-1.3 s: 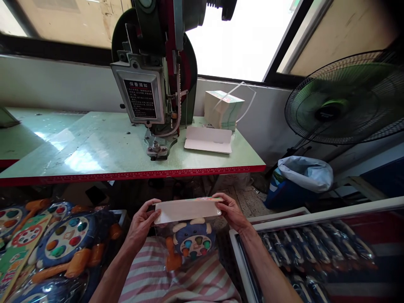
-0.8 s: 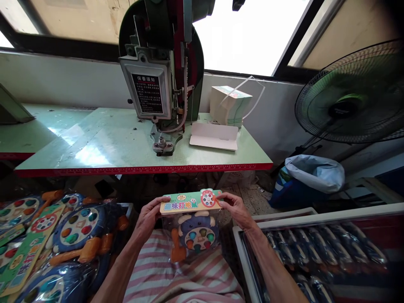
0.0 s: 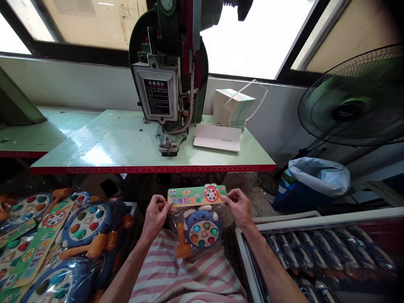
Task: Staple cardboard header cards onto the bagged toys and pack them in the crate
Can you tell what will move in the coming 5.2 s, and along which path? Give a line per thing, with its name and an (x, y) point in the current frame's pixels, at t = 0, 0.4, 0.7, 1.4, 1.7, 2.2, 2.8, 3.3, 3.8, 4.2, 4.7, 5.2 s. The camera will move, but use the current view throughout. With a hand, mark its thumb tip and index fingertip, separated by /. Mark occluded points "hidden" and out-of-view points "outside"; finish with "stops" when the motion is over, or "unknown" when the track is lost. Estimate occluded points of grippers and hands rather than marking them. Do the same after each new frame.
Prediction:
bagged blue toy with orange hammer: (201, 231) (200, 222) (189, 192) (187, 170) (188, 169) (173, 168) (172, 170) (161, 172) (149, 174) (150, 177) (157, 203) (162, 211)
printed cardboard header card: (196, 196) (196, 193) (188, 166) (182, 136) (183, 135) (166, 135) (164, 136) (151, 139) (136, 140) (138, 139) (150, 164) (154, 173)
left hand: (174, 201)/(164, 201) (173, 198)/(163, 199) (163, 167)/(153, 171) (159, 134)/(151, 136) (159, 134)/(152, 136) (139, 135)/(130, 138) (141, 138)/(141, 142) (139, 143)/(143, 147) (125, 146)/(128, 149) (126, 147)/(129, 151) (135, 173)/(140, 178) (149, 189)/(146, 188)
right hand: (223, 196)/(229, 197) (223, 191)/(230, 193) (216, 166)/(223, 167) (205, 136)/(214, 138) (206, 135)/(214, 138) (190, 132)/(198, 135) (188, 132)/(196, 135) (179, 144)/(178, 152) (167, 147)/(167, 155) (165, 145)/(165, 154) (164, 171)/(165, 170) (167, 177)/(170, 175)

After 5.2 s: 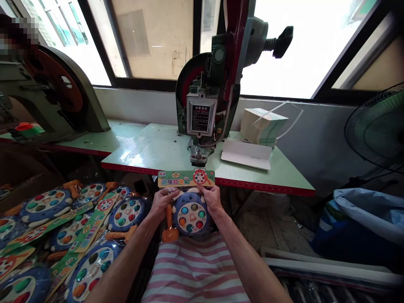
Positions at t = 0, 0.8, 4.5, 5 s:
bagged blue toy with orange hammer: (190, 215) (183, 232) (77, 188) hidden
printed cardboard header card: (186, 178) (187, 192) hidden hidden
left hand: (181, 192)/(178, 191) (170, 210)/(172, 211) (133, 207)/(135, 205) unknown
right hand: (197, 184)/(198, 183) (195, 199)/(196, 199) (233, 171)/(236, 167) (248, 150)/(247, 141)

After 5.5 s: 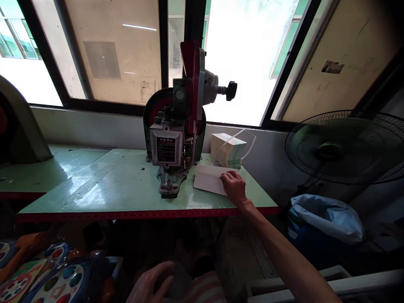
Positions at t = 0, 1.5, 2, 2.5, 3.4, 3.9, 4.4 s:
bagged blue toy with orange hammer: hidden outside outside (236, 298) outside outside outside
printed cardboard header card: (215, 179) (224, 257) (218, 252) (228, 264) (208, 254) (200, 259) (200, 258)
left hand: (171, 272)/(176, 261) (204, 247)/(207, 248) (200, 251)/(206, 248) (218, 277)/(222, 272) (184, 265)/(190, 270) (181, 264)/(186, 264) (177, 266)/(182, 272)
right hand: (223, 179)/(220, 181) outside outside (265, 253)/(265, 266) (243, 258)/(237, 264) (236, 260)/(231, 268) (237, 255)/(233, 255)

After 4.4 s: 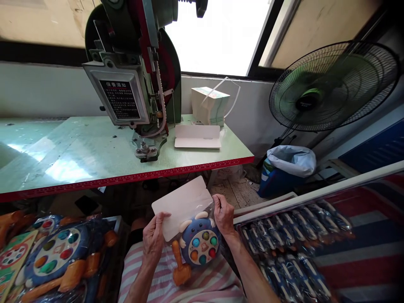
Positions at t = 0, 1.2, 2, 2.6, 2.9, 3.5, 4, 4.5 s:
bagged blue toy with orange hammer: (199, 242) (201, 239) (201, 237) (203, 238) (202, 237) (191, 208) (172, 192) (169, 176)
printed cardboard header card: (183, 205) (195, 193) (193, 193) (195, 204) (195, 202) (189, 189) (167, 163) (162, 142)
left hand: (163, 214)/(169, 217) (168, 206)/(170, 201) (169, 203)/(170, 204) (169, 206)/(171, 200) (168, 207)/(173, 206) (165, 196)/(167, 189) (140, 167)/(137, 168) (134, 141)/(127, 144)
right hand: (215, 198)/(213, 198) (222, 197)/(221, 199) (223, 195)/(225, 193) (225, 200)/(225, 201) (225, 201)/(221, 199) (216, 188)/(216, 186) (195, 161)/(197, 157) (186, 141)/(189, 139)

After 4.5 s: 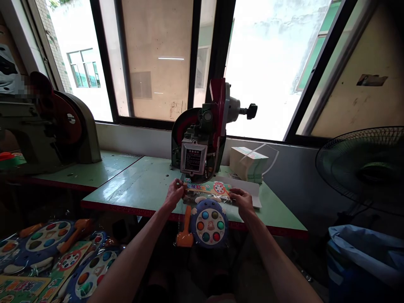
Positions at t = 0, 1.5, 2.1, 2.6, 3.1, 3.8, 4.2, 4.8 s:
bagged blue toy with orange hammer: (209, 225) (195, 220) (179, 221) (175, 222) (173, 254) (119, 295) (114, 271) (84, 235)
printed cardboard header card: (208, 189) (191, 185) (172, 185) (169, 186) (170, 203) (81, 268) (41, 300) (27, 281)
left hand: (188, 184)/(182, 185) (171, 185)/(166, 187) (163, 189)/(164, 192) (158, 189)/(158, 193) (157, 208)/(158, 219) (74, 294)/(83, 287) outside (64, 286)/(68, 280)
right hand: (228, 192)/(230, 191) (210, 184)/(215, 184) (199, 194)/(196, 202) (194, 194)/(191, 202) (190, 206)/(189, 215) (146, 276)/(142, 271) unknown

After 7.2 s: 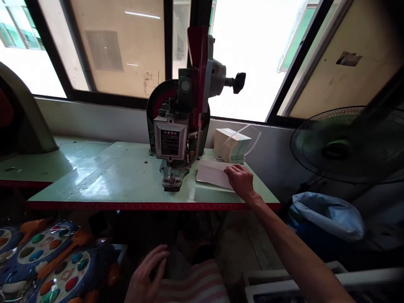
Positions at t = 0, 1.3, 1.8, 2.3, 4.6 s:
printed cardboard header card: (217, 174) (231, 237) (263, 217) (252, 211) (268, 220)
left hand: (165, 262)/(170, 254) (238, 229)/(243, 231) (282, 211)/(286, 215) (277, 207)/(277, 210) (278, 206)/(281, 211)
right hand: (228, 172)/(225, 174) outside outside outside unknown

